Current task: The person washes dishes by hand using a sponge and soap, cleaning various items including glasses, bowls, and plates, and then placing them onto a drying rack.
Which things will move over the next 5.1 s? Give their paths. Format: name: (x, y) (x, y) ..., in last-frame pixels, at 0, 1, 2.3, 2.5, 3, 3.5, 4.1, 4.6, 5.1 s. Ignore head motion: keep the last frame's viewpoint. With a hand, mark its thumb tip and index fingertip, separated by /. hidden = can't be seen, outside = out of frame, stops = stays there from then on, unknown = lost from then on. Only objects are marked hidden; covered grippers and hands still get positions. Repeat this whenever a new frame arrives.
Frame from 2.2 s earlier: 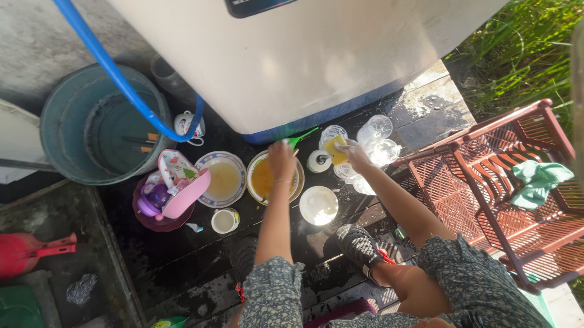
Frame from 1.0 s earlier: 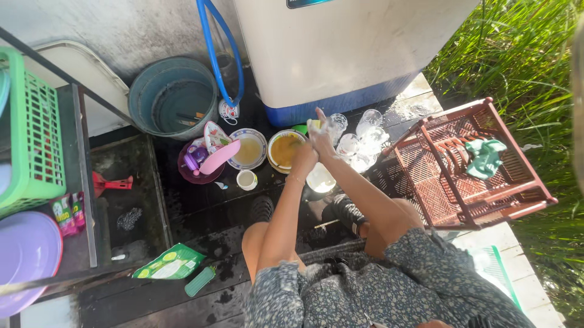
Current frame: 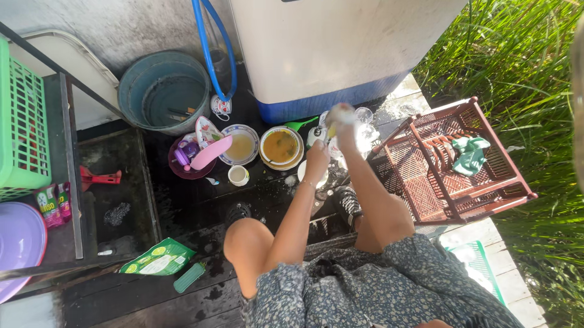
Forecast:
yellow sponge: (336, 122) (360, 143) (353, 154) (354, 158) (317, 132) (310, 138) (328, 134) (310, 158) (323, 126)
white bowl with green and yellow pattern: (280, 147) (278, 152) (270, 159) (265, 156) (290, 134) (318, 141) (320, 148) (317, 144) (313, 140)
left hand: (324, 147)/(322, 148) (275, 162)/(264, 157) (260, 169)/(257, 167) (263, 161)/(259, 156) (283, 145)/(270, 131) (297, 151)/(294, 135) (301, 157)/(299, 139) (298, 153)/(300, 136) (296, 152)/(296, 135)
right hand: (333, 118)/(338, 107) (355, 141)/(356, 140) (342, 147)/(353, 141) (340, 148)/(350, 144) (303, 137)/(315, 139) (310, 145)/(307, 131) (320, 135)/(319, 128) (313, 159)/(306, 153) (321, 131)/(313, 122)

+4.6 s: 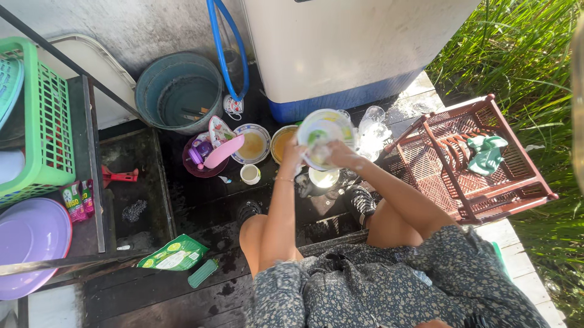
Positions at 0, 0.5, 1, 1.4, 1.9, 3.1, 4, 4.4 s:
yellow sponge: (319, 153) (333, 121) (322, 125) (329, 147) (313, 147) (326, 142) (321, 132) (312, 140)
white bowl with green and yellow pattern: (327, 138) (324, 134) (330, 126) (311, 126) (319, 125) (305, 134) (308, 127) (319, 132)
left hand: (307, 148)/(310, 130) (306, 147)/(305, 129) (306, 137)/(305, 119) (288, 125)/(291, 119) (295, 124)/(297, 117) (288, 126)/(291, 121) (288, 124)/(294, 119) (305, 134)/(307, 124)
right hand: (322, 154)/(316, 148) (330, 126)/(322, 117) (314, 132)/(310, 121) (329, 153)/(320, 152) (315, 156)/(314, 139) (318, 148)/(316, 138) (321, 129)/(319, 124) (320, 125)/(325, 112)

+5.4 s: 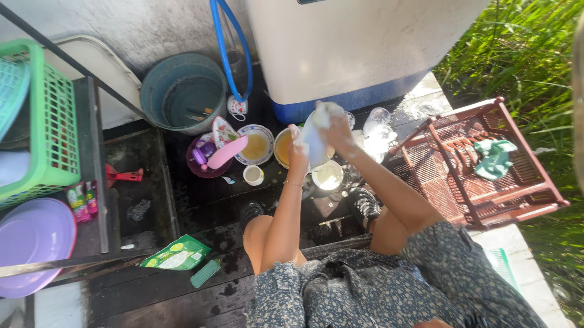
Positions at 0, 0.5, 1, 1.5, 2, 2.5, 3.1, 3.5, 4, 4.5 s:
yellow sponge: (324, 118) (317, 135) (321, 150) (331, 126) (342, 143) (344, 135) (327, 140) (331, 143) (343, 124) (356, 126)
white bowl with green and yellow pattern: (318, 137) (320, 150) (318, 138) (320, 140) (322, 140) (326, 145) (331, 143) (328, 142) (322, 138) (329, 142)
left hand: (306, 138)/(296, 122) (302, 129)/(310, 126) (290, 132)/(296, 128) (295, 136)/(298, 132) (297, 137)/(302, 131) (308, 141)/(312, 131) (304, 142)/(304, 131) (304, 143)/(305, 133) (298, 141)/(299, 130) (308, 143)/(313, 129)
right hand: (317, 127)/(317, 113) (308, 135)/(311, 128) (319, 156)/(311, 152) (332, 132)/(330, 123) (335, 145)/(339, 136) (340, 133)/(347, 130) (328, 137)/(325, 127) (329, 145)/(324, 137) (339, 137)/(337, 128) (346, 131)/(344, 124)

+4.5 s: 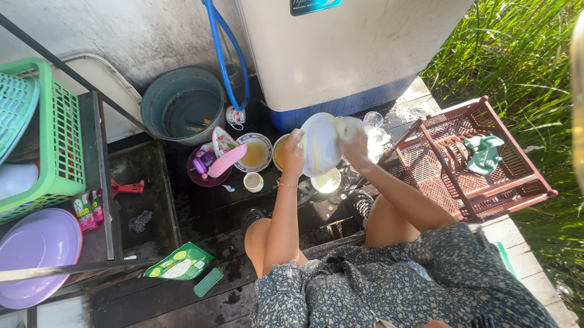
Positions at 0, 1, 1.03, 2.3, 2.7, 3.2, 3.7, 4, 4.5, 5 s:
yellow sponge: (345, 128) (317, 134) (318, 122) (343, 120) (348, 130) (319, 149) (323, 168) (322, 162) (327, 133) (347, 125)
white bowl with green and yellow pattern: (320, 144) (313, 143) (316, 143) (325, 143) (312, 133) (320, 149) (312, 142) (322, 144) stops
left hand: (300, 146)/(304, 133) (294, 146)/(293, 134) (293, 146)/(292, 134) (306, 148)/(309, 132) (296, 143)/(293, 128) (304, 136)/(308, 135) (287, 138)/(289, 129) (295, 142)/(298, 132) (295, 143)/(296, 133) (296, 143)/(300, 137)
right hand: (335, 133)/(334, 126) (307, 144)/(308, 131) (312, 138)/(314, 130) (336, 128)/(337, 117) (339, 135)/(338, 125) (320, 155)/(313, 145) (329, 181)/(320, 177) (322, 169)/(312, 163) (326, 146)/(331, 136) (334, 135)/(333, 133)

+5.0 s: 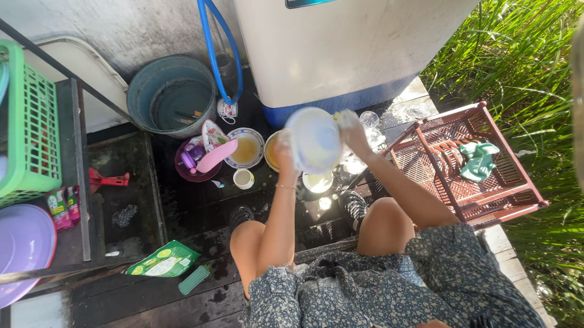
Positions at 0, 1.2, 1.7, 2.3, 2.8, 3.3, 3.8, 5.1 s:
yellow sponge: (342, 119) (306, 192) (310, 179) (330, 163) (417, 136) (477, 105) (361, 135) (338, 122)
white bowl with green and yellow pattern: (314, 140) (289, 201) (292, 192) stops
clear glass bowl: (279, 151) (284, 159) (282, 157) (307, 143) (413, 98) (501, 66) (347, 102) (304, 133)
left hand: (290, 137)/(294, 130) (268, 169)/(264, 163) (266, 162)/(264, 159) (285, 145)/(286, 142) (336, 131)/(337, 120) (306, 146)/(303, 139) (312, 133)/(308, 127) (284, 134)/(286, 132)
right hand: (329, 129)/(328, 127) (300, 196)/(298, 190) (303, 180)/(305, 177) (323, 157)/(320, 157) (419, 124)/(414, 117) (489, 96)/(484, 95) (355, 129)/(352, 124) (340, 132)/(336, 128)

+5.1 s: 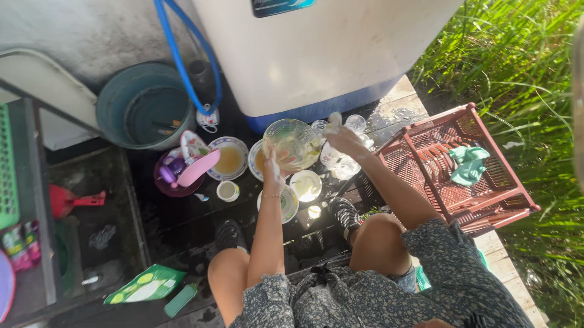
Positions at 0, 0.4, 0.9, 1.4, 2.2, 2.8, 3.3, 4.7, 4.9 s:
yellow sponge: (327, 130) (306, 131) (287, 148) (310, 171) (311, 160) (304, 137) (313, 139) (296, 170) (306, 140)
clear glass bowl: (291, 145) (295, 150) (301, 152) (287, 155) (301, 148) (313, 149) (299, 154) (294, 153) (310, 159)
left hand: (271, 145)/(274, 143) (268, 149)/(268, 144) (267, 149)/(269, 146) (259, 154)/(258, 148) (276, 152)/(276, 142) (287, 147)/(285, 139) (274, 152)/(273, 142) (265, 149)/(270, 142) (285, 150)/(286, 144)
right hand: (329, 140)/(325, 136) (303, 137)/(303, 136) (288, 167)/(285, 143) (305, 179)/(299, 175) (320, 163)/(319, 155) (310, 144)/(299, 142) (320, 146)/(318, 141) (303, 177)/(289, 167) (308, 146)/(304, 139)

